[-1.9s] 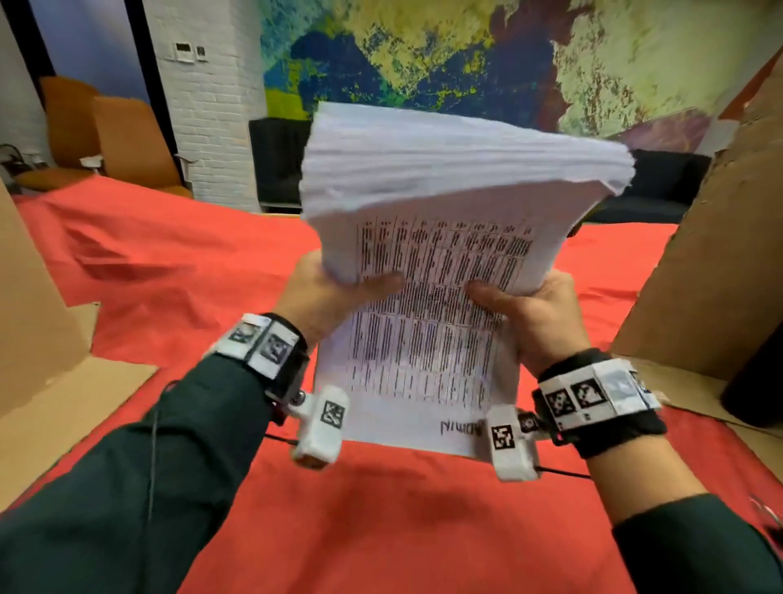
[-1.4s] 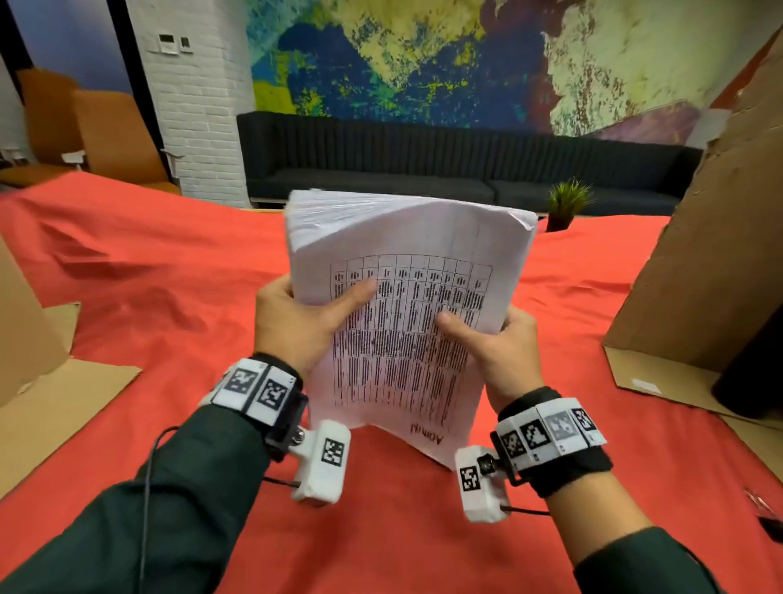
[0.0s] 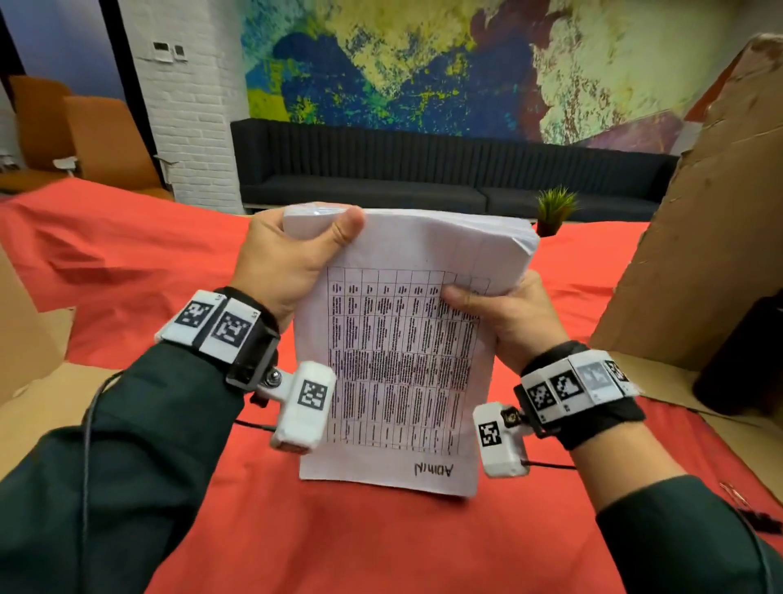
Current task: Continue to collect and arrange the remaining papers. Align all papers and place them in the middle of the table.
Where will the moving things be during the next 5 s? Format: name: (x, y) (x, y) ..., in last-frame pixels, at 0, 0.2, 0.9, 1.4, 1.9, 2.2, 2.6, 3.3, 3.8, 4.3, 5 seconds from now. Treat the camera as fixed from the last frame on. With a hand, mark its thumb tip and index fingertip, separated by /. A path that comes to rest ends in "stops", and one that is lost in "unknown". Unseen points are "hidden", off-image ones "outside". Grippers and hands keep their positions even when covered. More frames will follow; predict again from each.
stack of printed papers: (398, 349) (398, 358) (389, 423) (422, 294) (411, 299) (425, 266) (412, 311) (396, 323) stops
left hand: (364, 206)/(353, 224) (367, 172)/(355, 198) (366, 344)/(353, 344) (367, 351)/(360, 329) (361, 248)/(359, 243) (373, 242)/(353, 219) (383, 295)/(360, 282) (337, 172)/(344, 201) (355, 191)/(356, 205) (362, 195)/(357, 208) (357, 191)/(358, 213)
right hand: (442, 294)/(446, 271) (453, 281)/(445, 267) (427, 351)/(425, 346) (486, 286)/(476, 287) (449, 284)/(461, 258) (459, 280)/(467, 263) (442, 305)/(452, 292) (461, 222)/(445, 191) (457, 207)/(447, 212) (444, 203)/(438, 202) (396, 252)/(399, 210)

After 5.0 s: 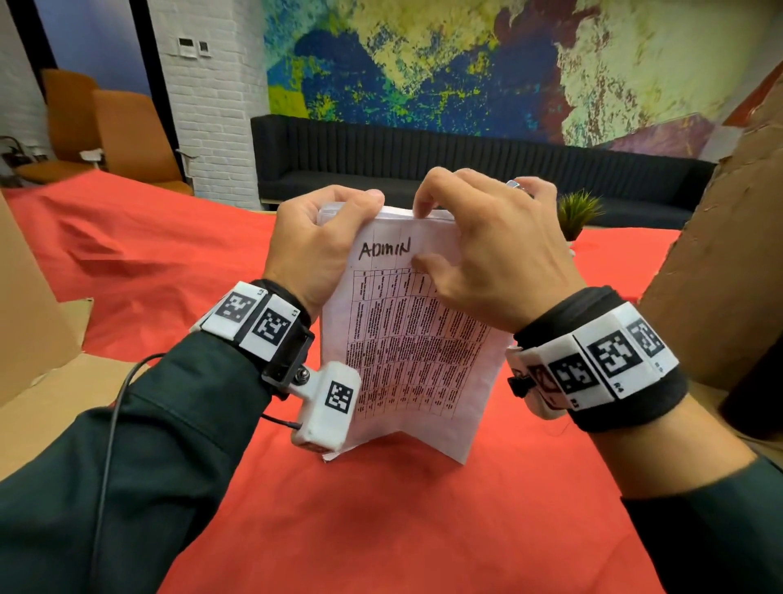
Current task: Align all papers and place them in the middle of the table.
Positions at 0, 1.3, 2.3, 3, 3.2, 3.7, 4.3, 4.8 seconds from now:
stack of printed papers: (410, 337) (422, 320) (468, 473) (481, 463) (455, 456) (428, 480) (434, 480) (436, 480)
left hand: (376, 192)/(376, 215) (352, 264)/(363, 294) (313, 462)/(293, 458) (319, 460)/(297, 452) (312, 426)/(301, 434) (289, 448)/(294, 450) (267, 469)/(275, 475) (276, 482)/(273, 479)
right hand: (414, 257)/(419, 214) (472, 231)/(481, 233) (564, 401)/(550, 385) (584, 386)/(563, 364) (543, 385)/(526, 369) (493, 410)/(491, 404) (500, 416)/(497, 411) (507, 420)/(499, 405)

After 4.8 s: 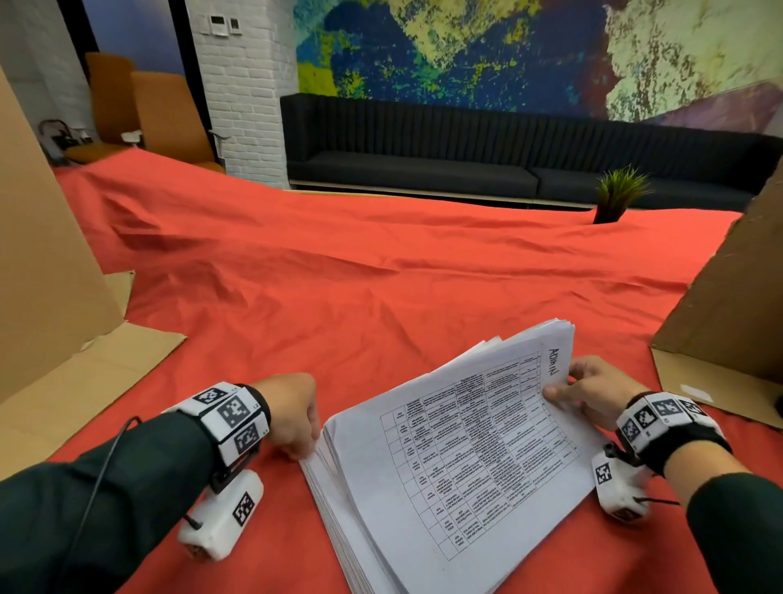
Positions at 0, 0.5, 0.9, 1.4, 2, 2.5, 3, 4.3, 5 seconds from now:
stack of printed papers: (462, 459) (466, 457) (463, 459) (447, 437) (440, 459) (447, 470) (454, 399) (417, 283) (403, 350)
left hand: (304, 451)/(301, 448) (311, 439)/(320, 426) (327, 438)/(326, 443) (305, 444)/(290, 436) (406, 400)/(352, 407) (394, 451)/(372, 413) (414, 356)/(400, 305) (388, 186)/(371, 193) (347, 214)/(361, 257)
right hand: (539, 404)/(530, 389) (543, 407)/(526, 388) (548, 409)/(531, 389) (533, 380)/(521, 372) (504, 390)/(498, 376) (520, 437)/(545, 421) (543, 348)/(530, 316) (485, 224)/(500, 200) (466, 266)/(450, 255)

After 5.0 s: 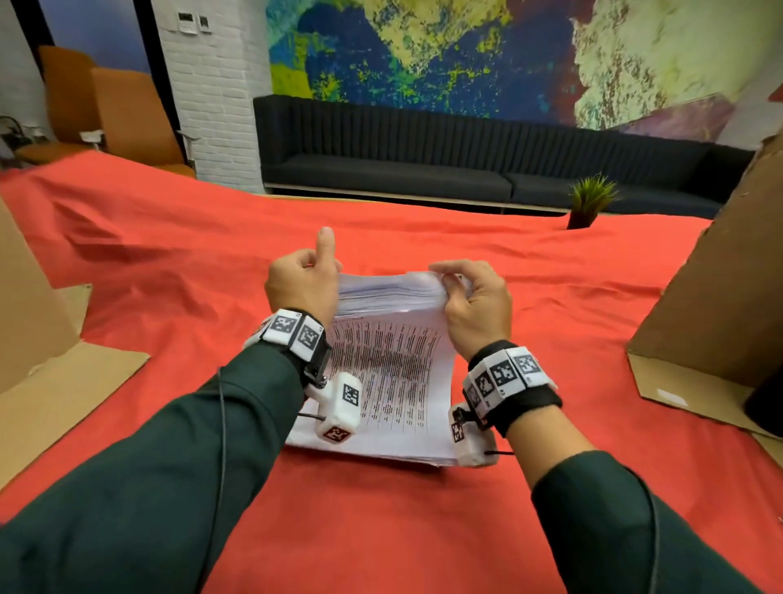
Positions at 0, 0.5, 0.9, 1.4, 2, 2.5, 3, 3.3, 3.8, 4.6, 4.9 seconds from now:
stack of printed papers: (385, 367) (380, 387) (383, 393) (390, 302) (381, 332) (399, 310) (400, 324) (395, 326) (431, 317) (432, 472) (431, 465)
left hand: (324, 225)/(339, 271) (379, 306)/(332, 295) (367, 341)/(345, 328) (363, 237)/(350, 230) (344, 290)/(324, 261) (359, 207)/(334, 205) (375, 249)/(357, 231) (374, 287)/(361, 258) (447, 239)/(385, 252) (324, 405)/(334, 399) (346, 474)/(335, 472)
right hand: (448, 278)/(432, 268) (430, 294)/(450, 288) (417, 322)/(434, 313) (436, 258)/(433, 241) (445, 306)/(466, 272) (455, 249)/(498, 206) (465, 229)/(481, 181) (454, 248)/(473, 168) (464, 213)/(467, 189) (519, 418)/(507, 416) (510, 444)/(511, 438)

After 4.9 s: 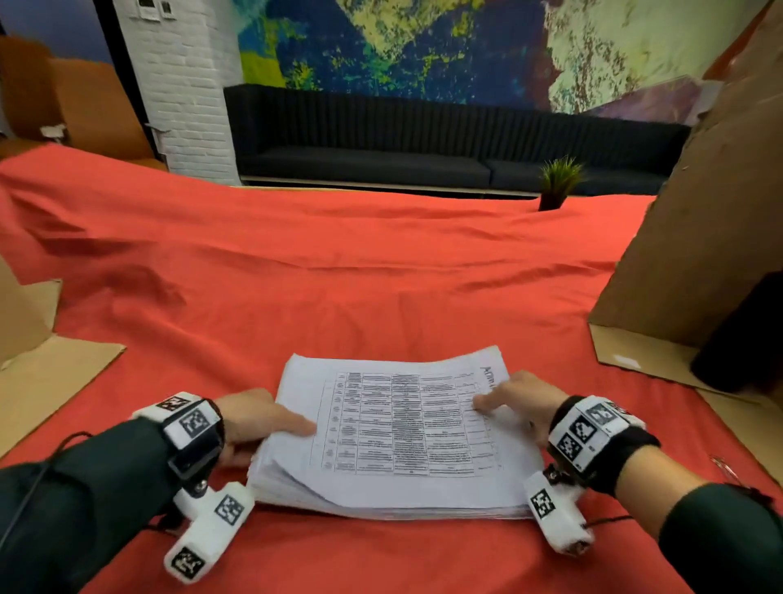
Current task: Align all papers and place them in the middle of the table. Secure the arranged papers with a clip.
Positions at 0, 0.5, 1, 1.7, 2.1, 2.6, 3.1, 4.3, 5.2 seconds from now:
stack of printed papers: (401, 431) (400, 428) (412, 438) (444, 444) (443, 451) (446, 450) (448, 458) stops
black binder clip: (744, 493) (744, 493) (744, 493) (744, 493) (744, 493) (744, 493) (744, 493) (501, 341) (516, 340)
left hand: (319, 442)/(310, 442) (309, 452)/(303, 432) (411, 368)/(387, 321) (466, 390)/(460, 380) (472, 411)/(461, 374) (470, 387)/(464, 386) (482, 388)/(467, 390) (520, 343)/(511, 352) (518, 325)/(528, 335)
right hand: (474, 408)/(477, 404) (480, 386)/(474, 325) (483, 391)/(476, 368) (478, 393)/(464, 386) (478, 388)/(466, 351) (485, 398)/(478, 394) (694, 441)/(720, 450) (521, 339)/(527, 335) (529, 345)/(524, 331)

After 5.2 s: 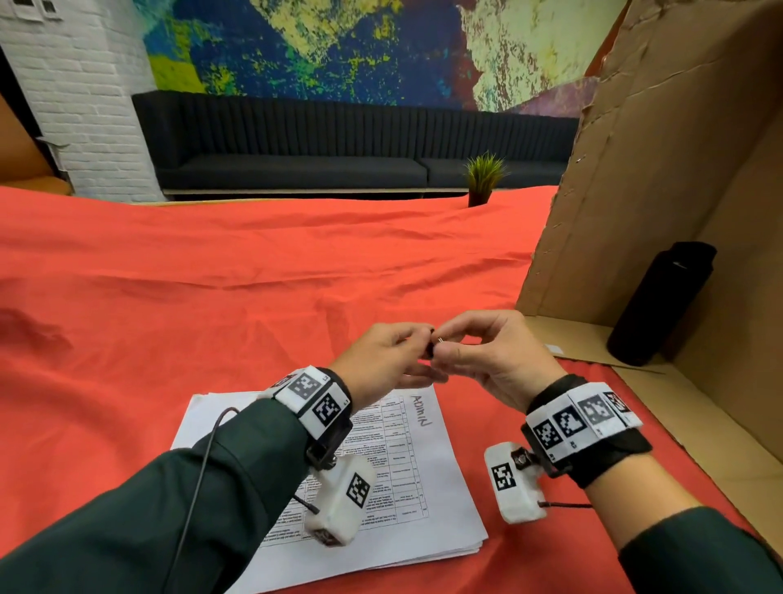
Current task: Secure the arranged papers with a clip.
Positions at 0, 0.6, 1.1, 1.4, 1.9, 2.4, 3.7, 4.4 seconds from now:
stack of printed papers: (373, 490) (373, 490) (373, 490) (373, 490) (373, 490) (373, 490) (355, 494) (364, 482)
black binder clip: (431, 347) (417, 342) (427, 320) (420, 327) (407, 338) (408, 334) (470, 389) (444, 391)
left hand: (431, 332)/(444, 340) (416, 356)/(428, 354) (418, 347)/(421, 353) (413, 346)/(413, 355) (400, 336)/(400, 348) (393, 324)/(405, 336) (421, 411)/(406, 383) (424, 407)/(410, 392)
right hand: (434, 355)/(433, 338) (411, 367)/(415, 349) (410, 359)/(412, 341) (414, 358)/(409, 345) (411, 358)/(417, 339) (426, 344)/(430, 337) (482, 387)/(486, 394) (451, 387)/(459, 395)

